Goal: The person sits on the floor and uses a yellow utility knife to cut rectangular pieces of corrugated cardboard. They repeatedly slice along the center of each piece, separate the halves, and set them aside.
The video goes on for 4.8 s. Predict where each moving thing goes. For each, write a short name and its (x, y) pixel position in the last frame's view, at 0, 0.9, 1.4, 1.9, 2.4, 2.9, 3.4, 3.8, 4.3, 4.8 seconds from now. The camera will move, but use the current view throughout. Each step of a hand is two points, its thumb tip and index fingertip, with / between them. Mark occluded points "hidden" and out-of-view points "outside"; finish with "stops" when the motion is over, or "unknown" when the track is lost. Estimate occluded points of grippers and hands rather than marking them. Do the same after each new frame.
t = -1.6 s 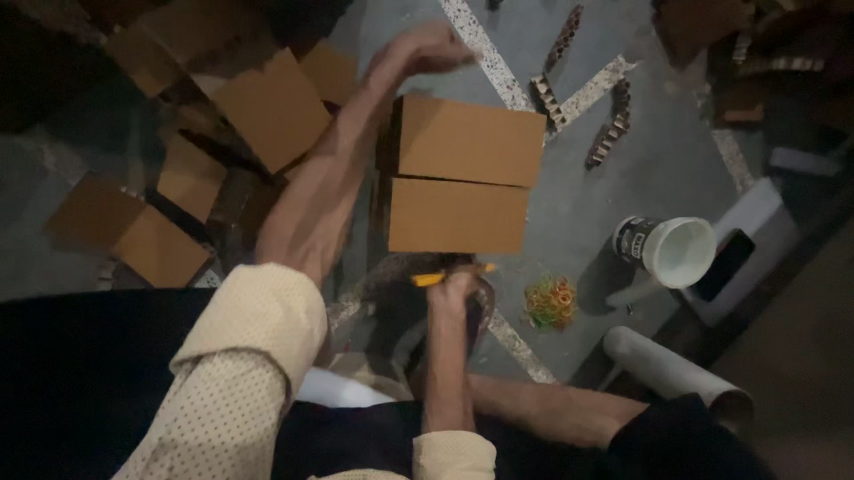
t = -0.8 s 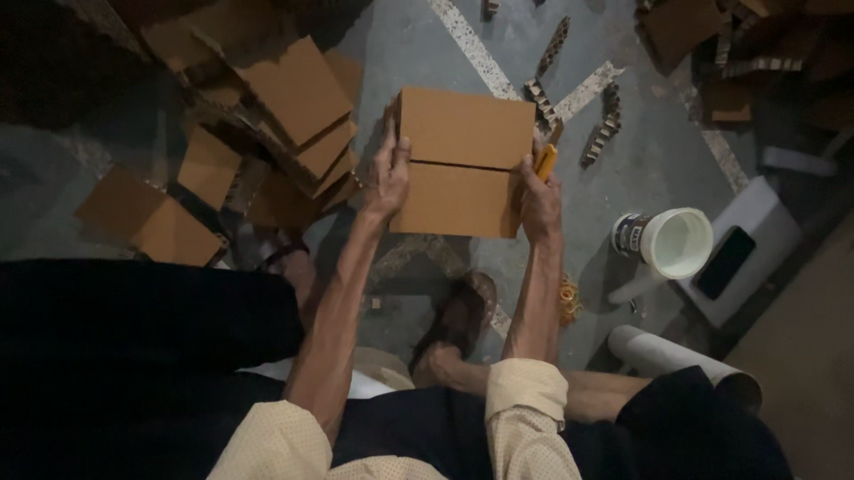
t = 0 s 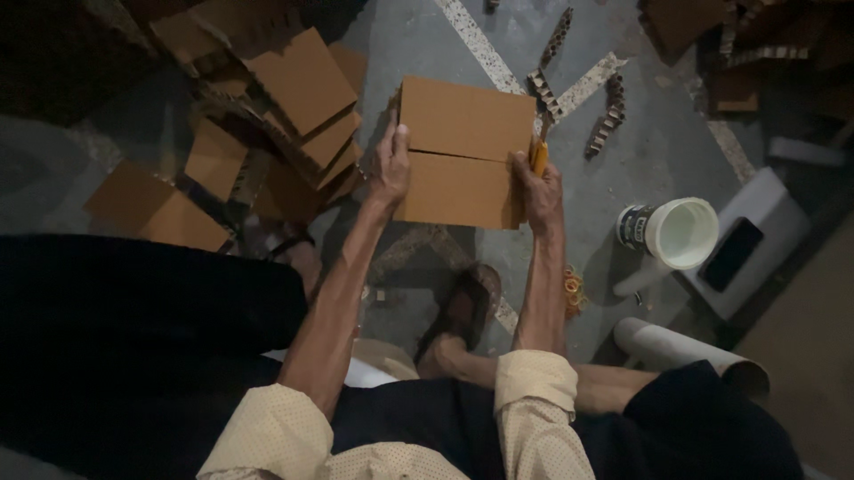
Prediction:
yellow utility knife: (540, 157) (538, 156) (543, 162) (568, 196) (511, 284) (486, 258) (490, 255) (490, 259) (500, 269) (523, 138)
rectangular brown cardboard piece: (460, 191) (464, 192) (470, 196) (472, 196) (472, 196) (482, 187) (482, 189) (483, 191) (490, 182) (490, 182)
rectangular brown cardboard piece: (467, 119) (469, 117) (476, 116) (479, 119) (495, 125) (500, 121) (498, 123) (502, 113) stops
left hand: (402, 125)/(394, 108) (371, 138)/(382, 128) (390, 141)/(401, 129) (386, 130)/(373, 120) (471, 103)/(479, 70) (488, 114)/(473, 93) (471, 128)/(494, 109) (458, 202)/(497, 115) (458, 220)/(488, 119) (453, 207)/(491, 117)
right hand: (519, 156)/(510, 160) (518, 162)/(508, 163) (521, 165)/(512, 162) (573, 174)/(571, 167) (525, 236)/(514, 253) (487, 211)/(477, 223) (487, 209)/(479, 224) (487, 216)/(476, 237) (501, 255)/(515, 239) (516, 149)/(536, 121)

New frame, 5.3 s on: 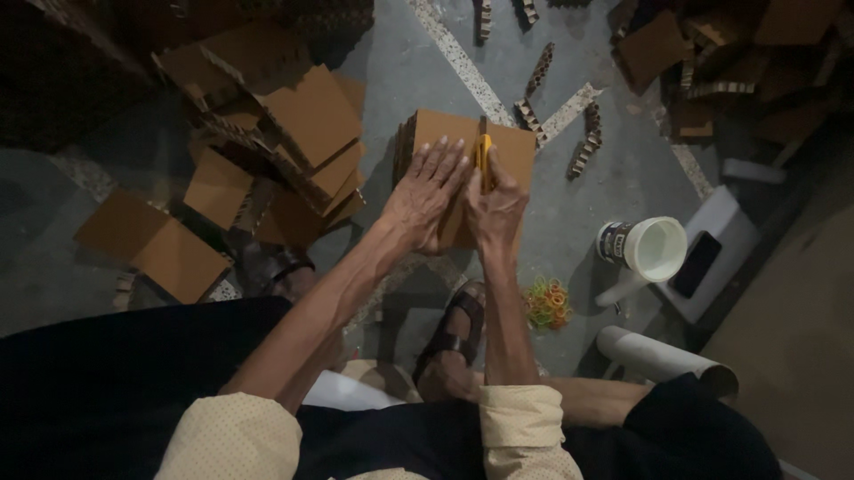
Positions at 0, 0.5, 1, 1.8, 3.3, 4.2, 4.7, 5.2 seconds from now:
yellow utility knife: (484, 163) (481, 203) (477, 303) (497, 170) (498, 168) (495, 189) (492, 225) (485, 269)
left hand: (431, 240)/(464, 155) (437, 218)/(468, 153) (433, 251)/(466, 160) (440, 246)/(475, 165) (436, 244)/(478, 165) (432, 249)/(468, 164) (439, 257)/(467, 167) (441, 260)/(466, 167)
right hand: (481, 172)/(495, 146) (482, 209)/(484, 187) (474, 305)/(484, 273) (494, 183)/(508, 150) (496, 180)/(507, 150) (496, 205)/(504, 173) (492, 244)/(498, 210) (483, 287)/(493, 251)

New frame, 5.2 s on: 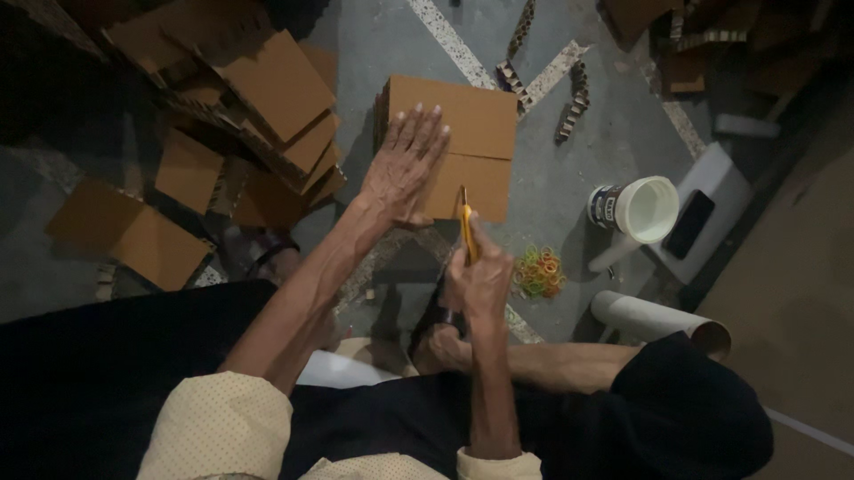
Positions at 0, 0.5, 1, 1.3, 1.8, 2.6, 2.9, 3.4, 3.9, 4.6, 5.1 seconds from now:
yellow utility knife: (468, 232) (467, 257) (487, 171) (480, 133) (477, 121) (483, 201) (477, 238) (468, 267) (488, 131) (480, 129) (465, 250)
right hand: (467, 250)/(476, 214) (464, 272)/(475, 237) (483, 182)/(500, 150) (478, 147)/(491, 113) (479, 134)/(488, 102) (484, 215)/(486, 185) (477, 253)/(483, 223) (464, 278)/(480, 248) (485, 148)/(494, 118) (486, 143)/(486, 124) (456, 263)/(473, 235)

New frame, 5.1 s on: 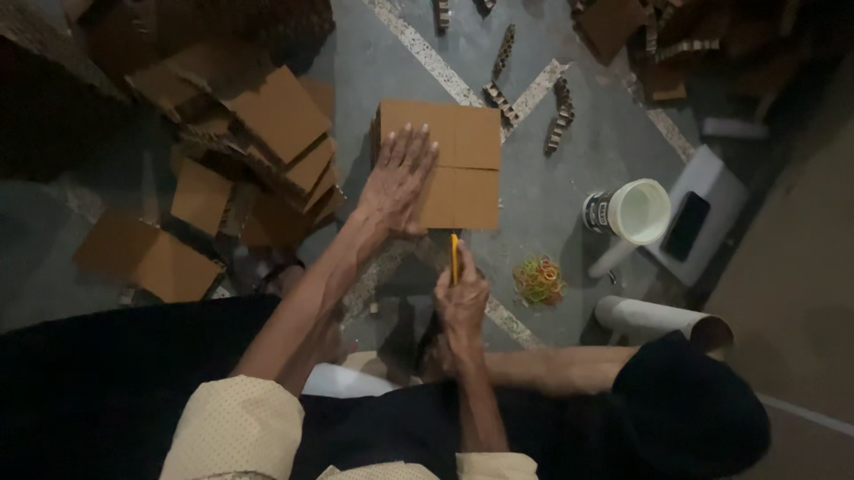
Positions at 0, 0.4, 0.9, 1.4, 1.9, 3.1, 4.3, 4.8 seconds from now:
yellow utility knife: (455, 259) (470, 265) (457, 151) (452, 134) (451, 184) (513, 257) (559, 253) (580, 160)
rectangular brown cardboard piece: (438, 197) (438, 197) (438, 197) (438, 197) (438, 197) (458, 212) (453, 259) (350, 191)
narrow honeycomb cardboard strip: hidden hidden hidden hidden hidden hidden (540, 253) (515, 32)
left hand: (418, 234)/(432, 143) (415, 235)/(431, 144) (415, 230)/(433, 143) (414, 236)/(431, 142) (415, 229)/(432, 144) (438, 257)/(445, 166) (460, 235)/(462, 212) (325, 177)/(325, 125)
right hand: (447, 272)/(462, 244) (461, 274)/(481, 243) (455, 163)/(465, 134) (453, 138)/(456, 118) (453, 198)/(455, 170) (509, 222)/(505, 229) (560, 228)/(541, 235) (577, 132)/(557, 143)

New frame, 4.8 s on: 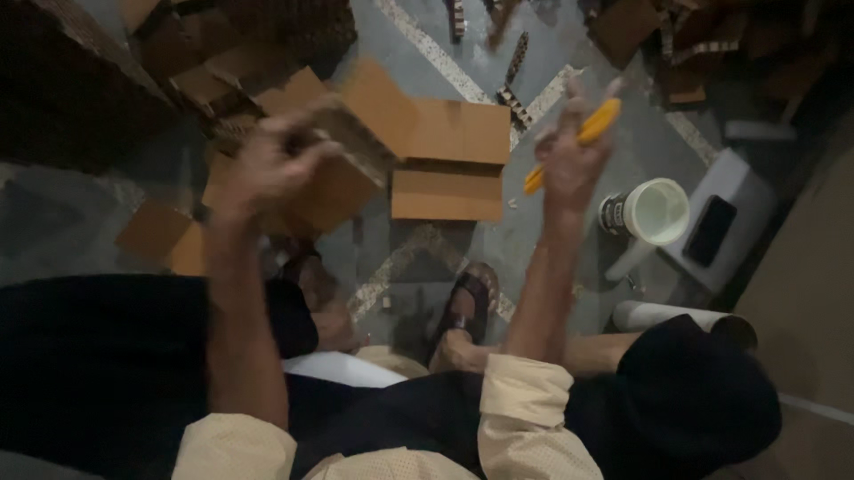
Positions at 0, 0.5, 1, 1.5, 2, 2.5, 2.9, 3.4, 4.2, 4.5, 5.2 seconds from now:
yellow utility knife: (575, 144) (506, 207) (522, 220) (485, 250) (489, 197) (573, 223) (512, 220) (563, 133) (545, 130) (517, 140) (508, 152)
rectangular brown cardboard piece: (340, 149) (241, 116) stops
rectangular brown cardboard piece: (452, 132) (452, 132) (468, 148) (456, 199) (442, 205) (425, 196) (211, 101) (148, 150) stops
rectangular brown cardboard piece: hidden hidden (445, 119) (445, 119) (445, 119) (445, 119) (445, 119) (445, 119) (462, 85) (447, 123) (441, 132)
narrow honeycomb cardboard strip: (503, 21) (435, 9) stops
narrow honeycomb cardboard strip: hidden hidden hidden hidden hidden (540, 232) (493, 244) hidden hidden hidden hidden
left hand: (330, 157)/(332, 111) (371, 139)/(333, 67) (455, 190)/(465, 87) (470, 190)/(472, 170) (461, 187)/(456, 187) (428, 188)/(443, 149) (202, 113)/(143, 73) (395, 123)/(370, 90) (396, 83)/(389, 101) (401, 129)/(385, 116) (418, 154)/(401, 112)
right hand: (569, 116)/(553, 130) (487, 205)/(494, 200) (519, 186)/(517, 195) (510, 187)/(486, 186) (470, 186)/(482, 185) (564, 207)/(548, 222) (493, 228)/(501, 242) (539, 108)/(555, 109) (542, 92)/(532, 100) (492, 140)/(506, 134) (487, 156)/(505, 148)

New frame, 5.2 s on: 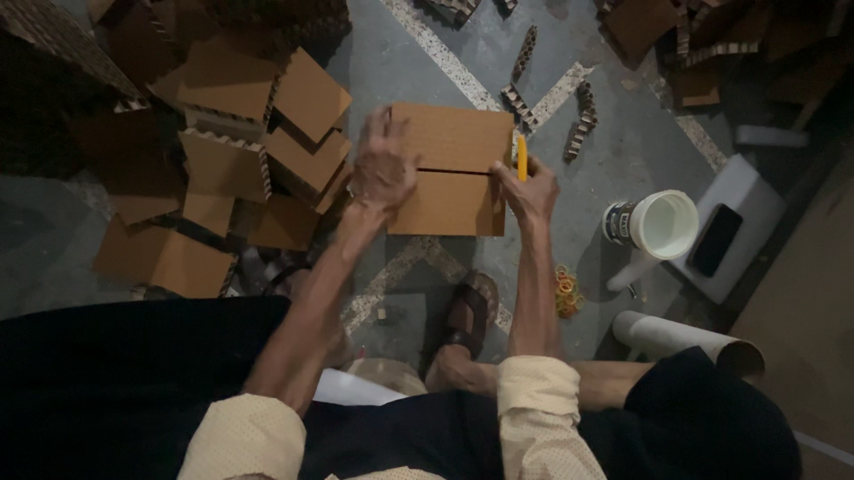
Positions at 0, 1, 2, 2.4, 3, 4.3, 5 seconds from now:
yellow utility knife: (522, 160) (515, 213) (464, 145) (464, 145) (460, 288) (477, 153) (477, 137)
left hand: (426, 164)/(408, 119) (433, 239)/(445, 149) (437, 236)/(442, 152) (418, 220)/(444, 155) (427, 233)/(442, 151) (428, 228)/(456, 160) (425, 225)/(456, 161)
right hand: (499, 165)/(518, 155) (489, 229)/(521, 202) (462, 161)/(471, 130) (468, 161)/(468, 138) (462, 297)/(472, 263) (475, 171)/(487, 137) (477, 154)/(481, 128)

